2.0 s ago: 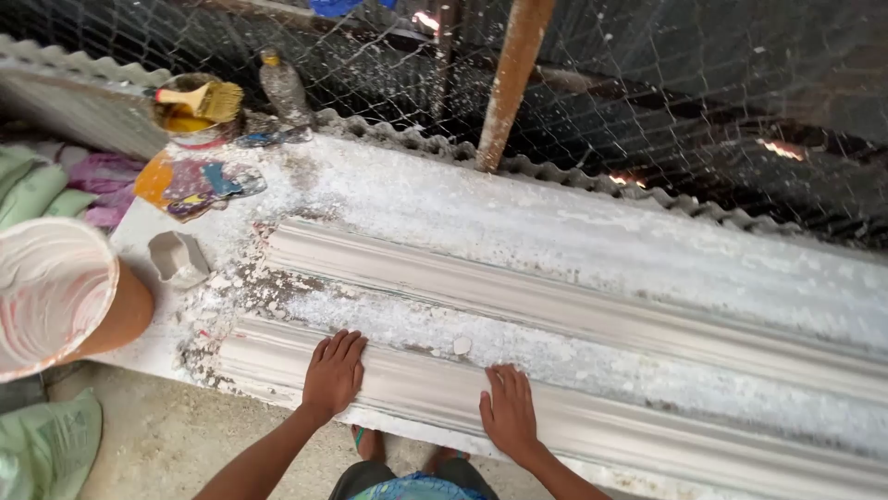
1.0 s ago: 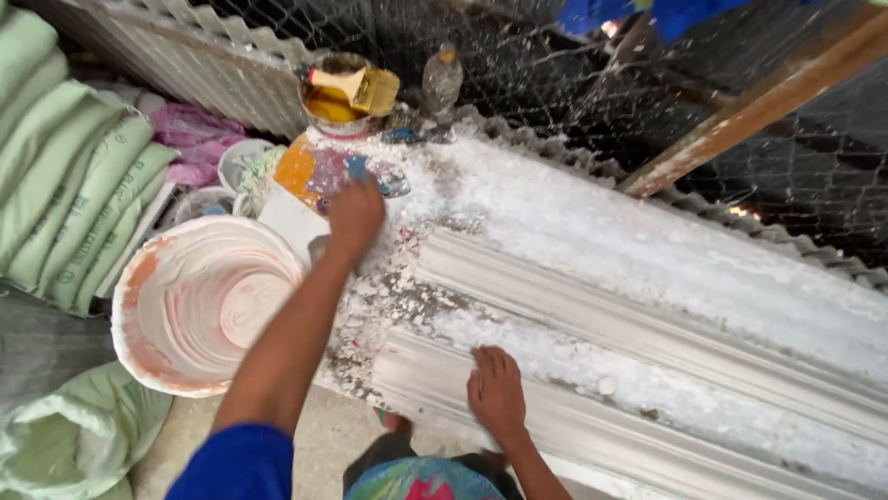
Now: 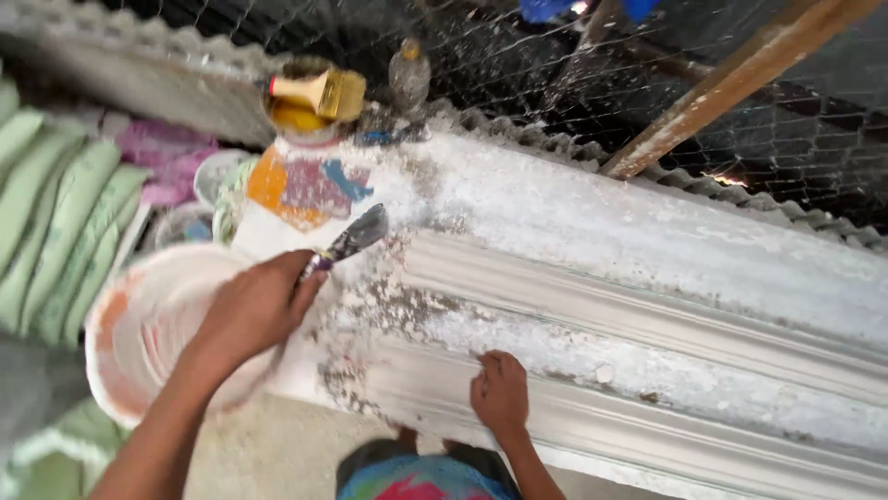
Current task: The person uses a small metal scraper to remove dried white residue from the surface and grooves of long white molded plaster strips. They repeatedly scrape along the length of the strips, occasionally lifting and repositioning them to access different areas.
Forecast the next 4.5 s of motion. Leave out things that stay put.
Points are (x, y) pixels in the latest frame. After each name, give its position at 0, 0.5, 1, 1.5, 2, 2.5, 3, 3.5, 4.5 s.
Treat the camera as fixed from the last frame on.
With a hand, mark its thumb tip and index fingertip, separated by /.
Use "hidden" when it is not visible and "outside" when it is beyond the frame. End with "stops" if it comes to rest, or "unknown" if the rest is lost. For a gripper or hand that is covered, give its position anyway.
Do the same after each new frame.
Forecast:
small metal scraper: (347, 242) (314, 385) (288, 457) (304, 409) (249, 392) (261, 444) (353, 404) (366, 392) (362, 397)
orange plaster-coated bucket: (183, 331) (183, 331) (183, 331) (160, 242) (229, 184) stops
left hand: (323, 277)/(312, 281) (314, 431)/(311, 393) outside/(279, 467) (289, 425)/(301, 419) (240, 422)/(234, 395) outside/(250, 451) (335, 449)/(340, 414) (352, 432)/(353, 411) (345, 433)/(349, 411)
right hand: (483, 374)/(479, 358) (482, 377)/(477, 363) (323, 392)/(336, 354) (242, 295)/(266, 272) (261, 213)/(274, 205) (360, 378)/(369, 375) (357, 361)/(357, 384) (349, 357)/(363, 381) (348, 360)/(360, 379)

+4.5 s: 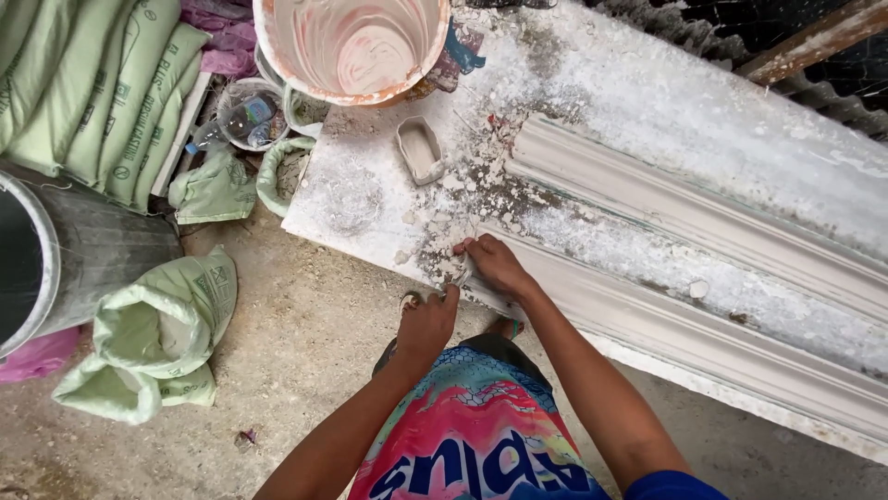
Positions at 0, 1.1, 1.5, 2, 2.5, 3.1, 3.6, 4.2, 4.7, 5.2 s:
small metal scraper: (457, 279) (457, 271) (456, 280) (462, 270) (451, 272) (457, 275) (466, 256) (464, 262) (471, 250) (459, 263)
left hand: (442, 309)/(446, 290) (448, 304)/(449, 281) (444, 308)/(446, 295) (451, 303)/(454, 283) (448, 305)/(444, 288) (441, 307)/(446, 284) (454, 285)/(453, 275) (441, 292)/(448, 277) (454, 276)/(456, 268) (449, 296)/(445, 276)
right hand: (461, 236)/(467, 258) (460, 241)/(467, 265) (457, 241)/(467, 265) (461, 241)/(468, 267) (459, 242)/(469, 267) (478, 249)/(479, 262) (488, 243)/(484, 229) (486, 240)/(487, 237) (486, 239)/(487, 238) (497, 255)/(498, 258)

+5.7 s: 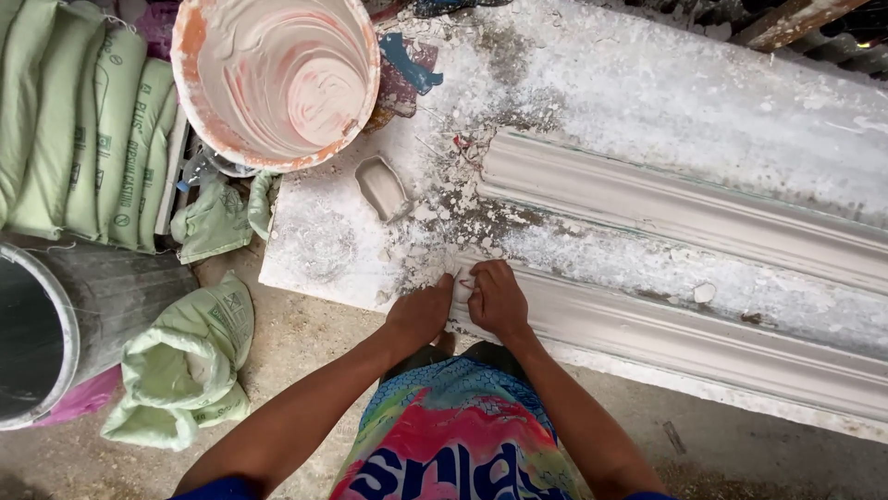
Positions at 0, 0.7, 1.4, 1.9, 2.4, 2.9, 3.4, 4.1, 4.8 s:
small metal scraper: (454, 276) (445, 284) (524, 277) (571, 303) (562, 296) (575, 300) (540, 291) (542, 294) (480, 281)
left hand: (441, 315)/(443, 292) (423, 292)/(429, 274) (549, 290)/(512, 270) (549, 311)/(552, 292) (542, 303)/(542, 294) (557, 305)/(558, 302) (517, 292)/(517, 289) (518, 293)/(517, 293) (460, 289)/(463, 280)
right hand: (479, 287)/(478, 291) (478, 287)/(475, 291) (528, 350)/(535, 289) (600, 322)/(583, 298) (594, 311)/(577, 296) (610, 317)/(590, 298) (571, 303)/(550, 286) (571, 310)/(551, 292) (508, 297)/(492, 279)

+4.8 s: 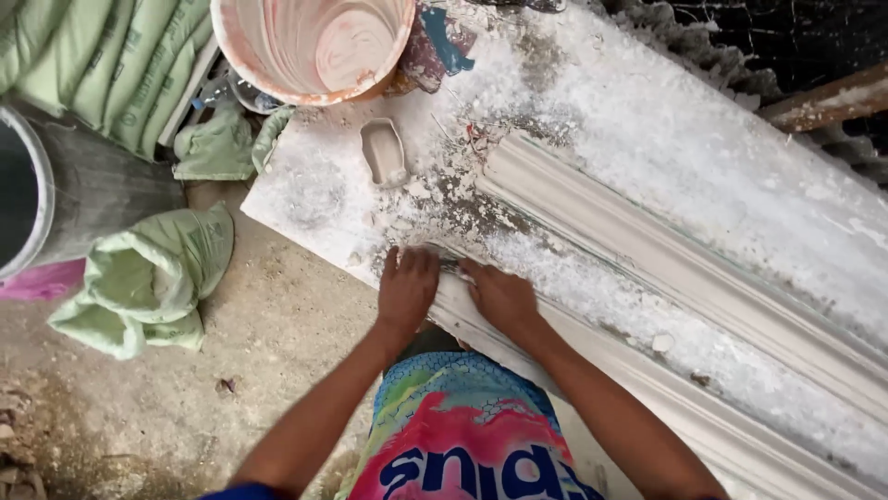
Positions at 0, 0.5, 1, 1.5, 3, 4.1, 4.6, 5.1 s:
small metal scraper: (448, 264) (485, 279) (519, 292) (660, 369) outside outside outside outside
left hand: (427, 266)/(433, 258) (463, 281)/(481, 274) (508, 294)/(533, 288) (653, 356)/(663, 358) outside outside outside outside
right hand: (471, 285)/(460, 265) (584, 382)/(615, 367) (676, 427)/(732, 459) (667, 421)/(738, 461) outside outside outside outside

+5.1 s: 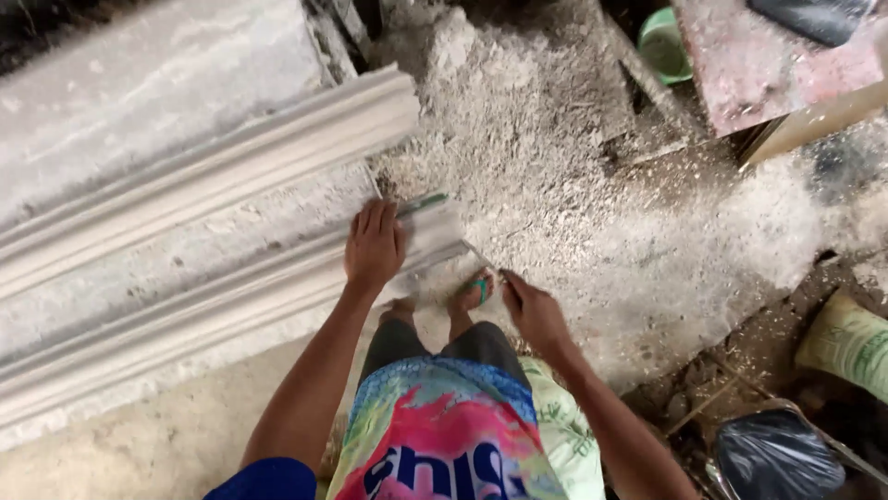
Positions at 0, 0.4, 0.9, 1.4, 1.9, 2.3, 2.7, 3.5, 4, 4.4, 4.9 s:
small metal scraper: (486, 261) (506, 273) (475, 229) (471, 222) (480, 192) (474, 153) (447, 128) (440, 98) (432, 78) (476, 38) (502, 221)
left hand: (397, 222)/(395, 205) (397, 222)/(393, 204) (398, 221)/(395, 202) (398, 218)/(395, 199) (384, 210)/(381, 187) (317, 92)/(305, 69) (317, 90)/(308, 67) (317, 97)/(309, 72) stops
right hand: (503, 290)/(499, 270) (509, 286)/(506, 267) (489, 250)/(489, 240) (481, 241)/(482, 232) (497, 222)/(495, 210) (470, 164)/(471, 153) (447, 138)/(442, 128) (439, 108)/(450, 110) (427, 93)/(432, 87) (485, 62)/(475, 74) (517, 246)/(511, 267)

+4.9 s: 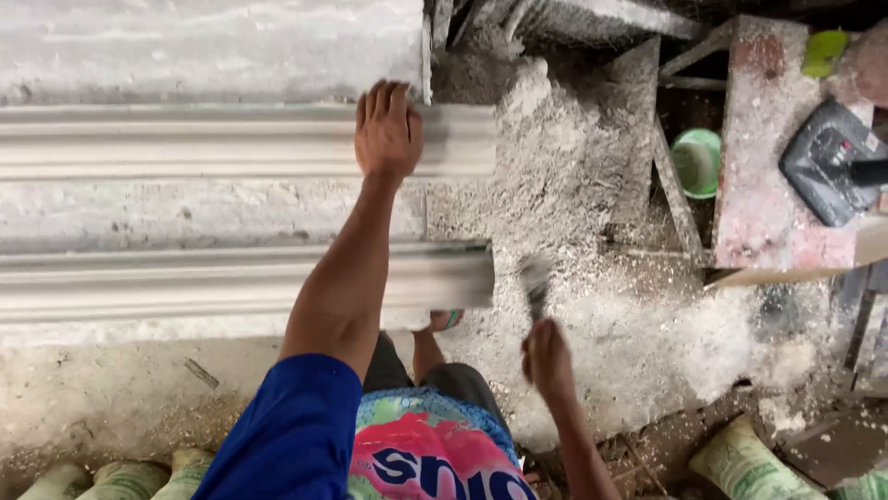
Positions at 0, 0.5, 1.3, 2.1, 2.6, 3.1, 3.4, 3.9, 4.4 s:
small metal scraper: (536, 294) (502, 329) (226, 323) (265, 311) (260, 310) (353, 309) (331, 303) (313, 312) (365, 306)
left hand: (408, 107)/(408, 86) (404, 403)/(406, 410) (197, 357)/(205, 334) (230, 342)/(244, 325) (225, 341)/(236, 336) (324, 336)/(340, 324) (292, 337)/(309, 325) (277, 346)/(293, 336) (330, 338)/(346, 325)
right hand: (543, 324)/(529, 341) (498, 362)/(494, 360) (447, 322)/(469, 294) (458, 312)/(446, 301) (457, 315)/(445, 301) (446, 322)/(430, 310) (519, 310)/(532, 303) (488, 253)/(480, 274) (476, 265)/(485, 270)

